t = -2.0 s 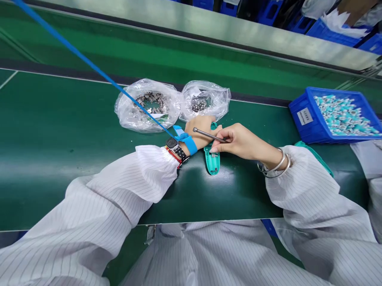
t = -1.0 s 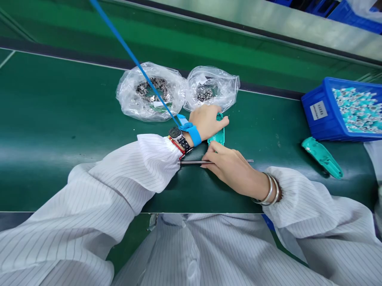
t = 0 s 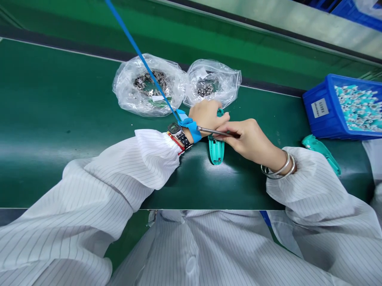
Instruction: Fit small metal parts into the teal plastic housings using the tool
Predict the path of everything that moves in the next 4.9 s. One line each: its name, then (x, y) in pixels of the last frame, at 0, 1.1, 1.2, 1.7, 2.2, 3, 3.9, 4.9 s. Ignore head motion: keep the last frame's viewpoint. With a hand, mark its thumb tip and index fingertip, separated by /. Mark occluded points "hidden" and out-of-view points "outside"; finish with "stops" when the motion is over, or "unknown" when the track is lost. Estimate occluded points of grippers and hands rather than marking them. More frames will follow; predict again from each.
metal rod tool: (226, 134) (218, 146) (220, 149) (229, 137) (224, 147) (208, 80) (222, 79) (227, 78)
left hand: (227, 113)/(220, 113) (228, 116)/(219, 119) (228, 117)/(219, 119) (228, 114)/(219, 118) (228, 114)/(219, 117) (226, 115)/(215, 119) stops
right hand: (217, 137)/(213, 139) (223, 141)/(218, 149) (225, 142)/(220, 152) (218, 141)/(226, 139) (223, 142)/(223, 148) (205, 96)/(206, 93) (212, 93)/(214, 92) (216, 88)/(214, 83)

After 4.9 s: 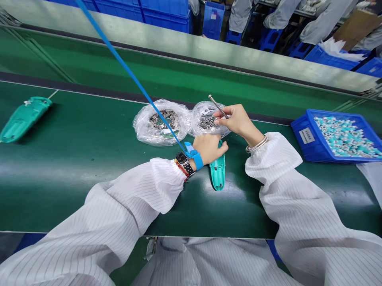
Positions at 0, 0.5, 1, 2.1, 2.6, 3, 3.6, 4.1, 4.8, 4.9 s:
metal rod tool: (224, 114) (229, 114) (232, 161) (223, 164) (217, 165) (234, 142) (259, 138) (256, 135) (253, 136) (252, 136)
right hand: (216, 122)/(214, 118) (218, 119)/(219, 119) (225, 165)/(225, 170) (227, 163)/(223, 165) (226, 163)/(222, 165) (227, 151)/(228, 151) (276, 128)/(252, 143) (270, 122)/(252, 141) (247, 136)/(222, 141) (253, 137)/(225, 140)

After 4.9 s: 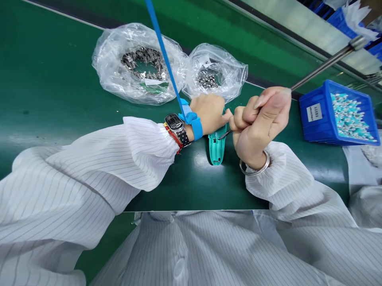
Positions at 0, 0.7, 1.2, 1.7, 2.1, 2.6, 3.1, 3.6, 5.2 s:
metal rod tool: (282, 94) (280, 85) (270, 94) (265, 105) (290, 93) (270, 117) (261, 119) (259, 122) hidden
right hand: (285, 93)/(235, 100) (291, 82)/(254, 106) (273, 98)/(242, 117) (262, 104)/(239, 119) (295, 92)/(254, 115) (265, 119)/(242, 137) (260, 118)/(241, 139) (254, 125)/(235, 141) unknown

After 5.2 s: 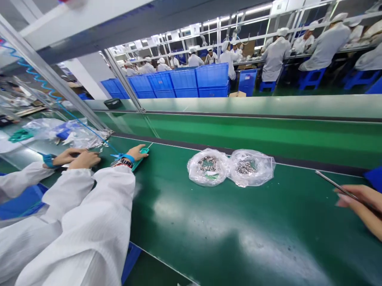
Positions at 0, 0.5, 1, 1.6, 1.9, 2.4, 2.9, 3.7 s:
metal rod tool: hidden (213, 158) (213, 157) (279, 188) (273, 220) (255, 215) (274, 179) (252, 158)
teal plastic housing: (138, 159) (186, 212) (224, 220) (254, 226) (256, 227) (259, 227) (259, 225) (258, 223)
left hand: (112, 153)/(115, 153) (198, 201)/(201, 182) unknown

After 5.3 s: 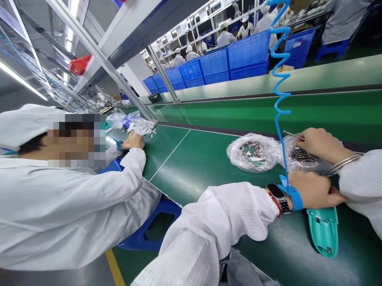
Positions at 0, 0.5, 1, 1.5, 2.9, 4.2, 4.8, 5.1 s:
metal rod tool: (300, 137) (320, 132) outside outside (374, 213) (345, 217) outside outside
teal plastic housing: (323, 224) (322, 225) (316, 216) (316, 216) (318, 215) (320, 216) stops
left hand: (347, 195)/(326, 193) (341, 191)/(324, 191) (333, 183)/(319, 184) (332, 181)/(321, 183) (334, 181)/(321, 182) (333, 180)/(323, 181) (340, 182)/(323, 183) (341, 185)/(325, 183)
right hand: (295, 143)/(298, 144) (309, 139)/(315, 141) (337, 199)/(353, 200) (347, 214)/(355, 216) (333, 208)/(343, 214) (330, 213)/(326, 219) outside outside

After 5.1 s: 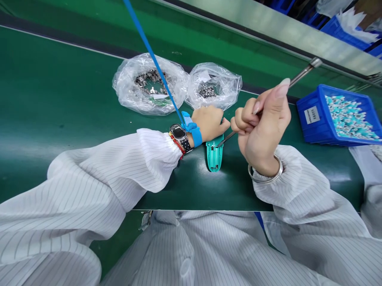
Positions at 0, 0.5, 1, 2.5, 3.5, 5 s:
metal rod tool: (267, 105) (262, 105) (263, 99) (253, 149) (237, 150) (239, 145)
right hand: (315, 69)/(260, 110) (270, 99)/(247, 114) (270, 98)/(243, 107) (252, 148)/(236, 158) (233, 154)/(220, 164) (236, 147)/(223, 159)

